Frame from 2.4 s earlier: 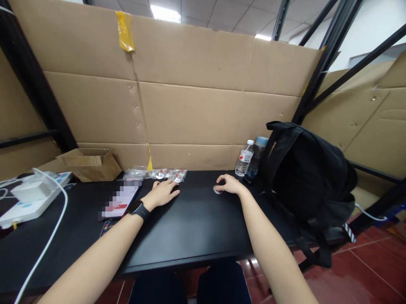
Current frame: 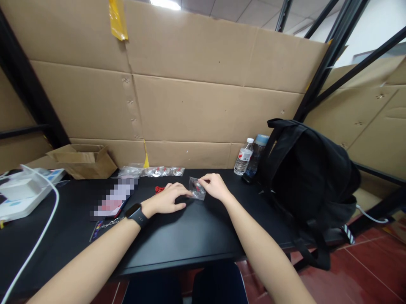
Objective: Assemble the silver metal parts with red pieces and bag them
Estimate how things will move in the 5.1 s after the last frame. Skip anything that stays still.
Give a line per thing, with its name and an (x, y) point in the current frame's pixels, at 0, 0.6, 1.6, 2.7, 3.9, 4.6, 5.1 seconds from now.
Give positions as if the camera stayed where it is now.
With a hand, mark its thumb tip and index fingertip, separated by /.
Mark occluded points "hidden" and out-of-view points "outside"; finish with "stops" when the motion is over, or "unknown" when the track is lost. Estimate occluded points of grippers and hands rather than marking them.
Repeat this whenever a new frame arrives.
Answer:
small clear plastic bag: (197, 189) (199, 187) (196, 183) (133, 165) (131, 170) stops
left hand: (185, 205)/(193, 198) (187, 208)/(195, 203) (189, 192)/(196, 190) (133, 170)/(135, 170) (139, 170)/(136, 175) unknown
right hand: (200, 181)/(198, 185) (204, 175)/(202, 179) (200, 172)/(200, 182) (201, 175)/(199, 177) (194, 191)/(195, 187) (191, 192)/(196, 188) (193, 189)/(196, 189)

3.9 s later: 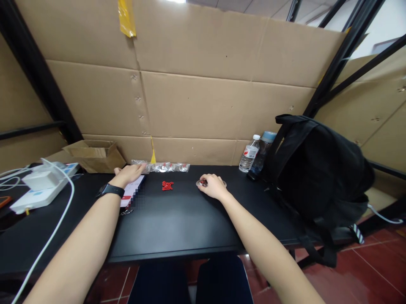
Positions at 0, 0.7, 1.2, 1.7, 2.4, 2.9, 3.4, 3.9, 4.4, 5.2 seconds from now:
silver metal disc: (202, 182) (202, 182) (201, 182) (201, 182) (193, 175) (203, 173) (219, 182) (220, 182) hidden hidden
silver metal disc: (205, 188) (205, 188) (205, 188) (205, 188) (205, 188) (205, 188) (205, 188) (205, 188) (200, 190) (196, 193)
small red piece: hidden hidden hidden hidden (195, 177) (188, 173) (168, 182) (169, 183) hidden hidden
small red piece: hidden hidden hidden hidden hidden (205, 187) (205, 187) (205, 187) (202, 194) (195, 196)
right hand: (200, 186)/(201, 182) (197, 187)/(201, 183) (199, 184)/(202, 184) (199, 184)/(200, 181) (194, 179)/(197, 174) (202, 177)/(205, 170) (222, 186)/(217, 180) (222, 189)/(216, 182) (202, 189)/(199, 188) (199, 193)/(197, 192)

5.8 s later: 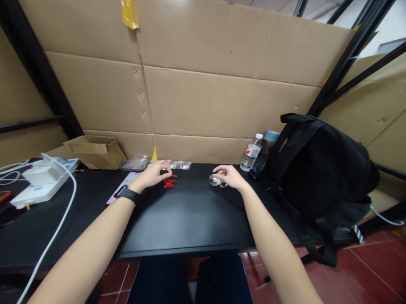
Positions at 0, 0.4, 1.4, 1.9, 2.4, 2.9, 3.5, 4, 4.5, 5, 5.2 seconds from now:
small clear plastic bag: (185, 165) (185, 165) (185, 165) (185, 165) (190, 173) (198, 189) (200, 183) (202, 185) (204, 181) (208, 170) (207, 169)
silver metal disc: (214, 180) (223, 182) (221, 182) (222, 183) (222, 183) hidden hidden hidden hidden hidden hidden
left hand: (173, 174)/(171, 175) (170, 178)/(167, 180) (170, 173)/(169, 170) (172, 173)/(170, 173) (186, 179)/(190, 177) (195, 194)/(201, 187) (191, 184)/(195, 180) (193, 193)/(196, 193) (192, 194)/(197, 192) (191, 186)/(198, 180) (189, 181)/(198, 172)
right hand: (213, 177)/(213, 174) (225, 177)/(225, 172) (223, 178)/(223, 176) (223, 179)/(224, 177) (224, 177)/(224, 174) (203, 196)/(199, 185) (207, 181)/(203, 180) (207, 180)/(205, 179) (210, 171)/(207, 173) (217, 164)/(214, 166) (215, 163)/(214, 165)

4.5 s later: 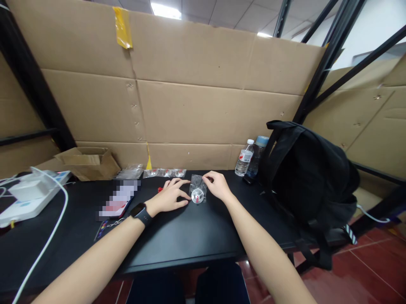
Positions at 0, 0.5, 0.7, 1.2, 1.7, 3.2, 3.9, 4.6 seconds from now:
small clear plastic bag: (198, 188) (201, 176) (200, 176) (196, 181) (193, 180) (133, 170) stops
silver metal disc: (197, 196) (197, 198) (197, 198) (197, 198) (197, 198) (196, 198) (196, 197) (192, 187)
left hand: (186, 202)/(191, 200) (185, 194)/(192, 187) (183, 189)/(192, 179) (189, 190)/(193, 191) (186, 189)/(191, 190) (136, 171)/(130, 180) (170, 178)/(171, 180) (191, 191)/(191, 191)
right hand: (204, 178)/(201, 180) (210, 170)/(208, 173) (208, 169)/(208, 172) (199, 177)/(200, 176) (198, 181)/(201, 168) (204, 200)/(191, 196) (198, 203)/(193, 194) (192, 197)/(188, 181)

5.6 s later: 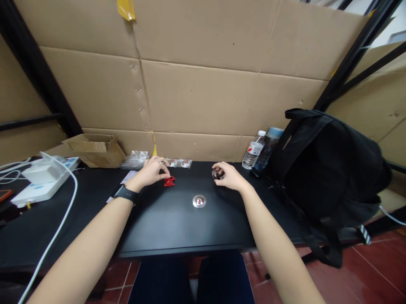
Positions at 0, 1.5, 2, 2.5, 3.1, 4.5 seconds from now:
silver metal disc: (216, 173) (226, 181) (226, 181) (226, 181) (226, 181) hidden
silver metal disc: (199, 201) (199, 204) (204, 187) (198, 179) (194, 175) (224, 180)
small red piece: (199, 201) (201, 204) (206, 185) (199, 179) (199, 178) (180, 177)
left hand: (170, 175)/(169, 175) (180, 180)/(183, 181) (187, 189)/(190, 189) (196, 180)/(198, 181) (190, 177)/(197, 175) (176, 175)/(177, 176)
right hand: (217, 182)/(213, 171) (200, 208)/(197, 204) (206, 187)/(204, 187) (199, 179)/(201, 181) (194, 189)/(196, 169) (227, 187)/(225, 177)

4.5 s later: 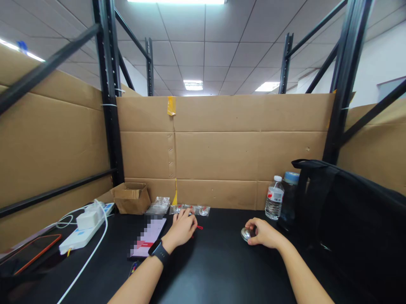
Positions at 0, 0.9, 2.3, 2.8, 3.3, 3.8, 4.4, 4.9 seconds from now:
small clear plastic bag: (204, 211) (204, 211) (204, 211) (204, 211) (204, 211) (202, 210) (207, 214) (216, 229)
small red piece: (199, 227) (198, 233) (198, 235) (192, 248) (188, 240) hidden hidden hidden
left hand: (194, 224)/(195, 226) (193, 229)/(194, 232) (182, 240)/(189, 221) (180, 244)/(188, 221) (177, 243)/(187, 223) (180, 231)/(193, 220) (183, 233)/(195, 226) (186, 235)/(197, 229)
right hand: (251, 244)/(246, 230) (248, 242)/(244, 229) (214, 256)/(208, 238) (198, 269)/(190, 255) (208, 228)/(205, 216) (208, 221)/(203, 211) (211, 230)/(208, 224) (226, 237)/(221, 229)

